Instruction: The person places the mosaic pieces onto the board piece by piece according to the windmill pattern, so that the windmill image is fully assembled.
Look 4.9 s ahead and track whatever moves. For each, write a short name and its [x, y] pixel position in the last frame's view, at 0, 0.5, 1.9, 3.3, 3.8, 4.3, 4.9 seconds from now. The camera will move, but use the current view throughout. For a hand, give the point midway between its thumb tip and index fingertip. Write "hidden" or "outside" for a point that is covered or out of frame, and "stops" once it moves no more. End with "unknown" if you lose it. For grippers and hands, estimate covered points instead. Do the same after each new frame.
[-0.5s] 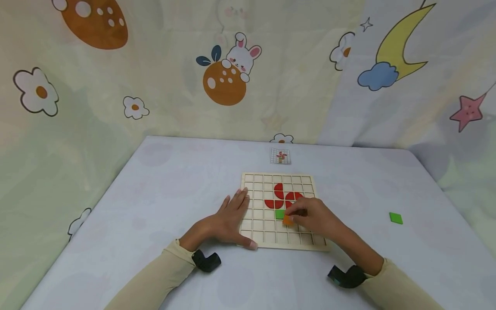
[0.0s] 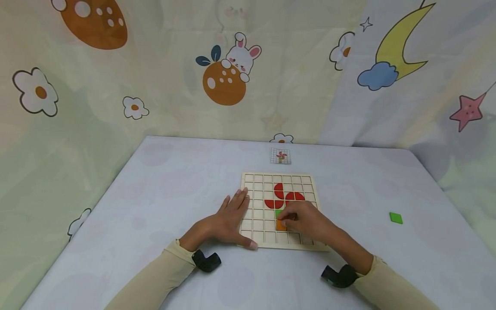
green square mosaic tile: [396, 218] [396, 218] [396, 218] [396, 218] [397, 215] [394, 217] [372, 212]
right hand: [281, 224] [280, 225] [319, 215] [399, 214] [401, 219] [398, 217] [377, 210]

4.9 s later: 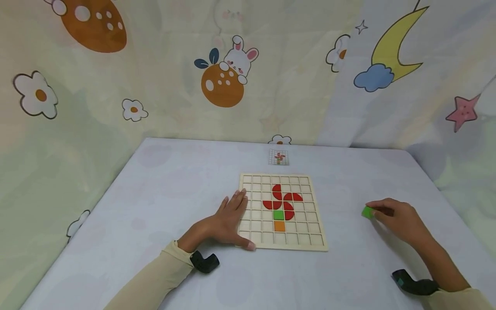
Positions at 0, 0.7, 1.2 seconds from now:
green square mosaic tile: [368, 212] [333, 212] [311, 221]
right hand: [374, 210] [337, 212] [316, 219]

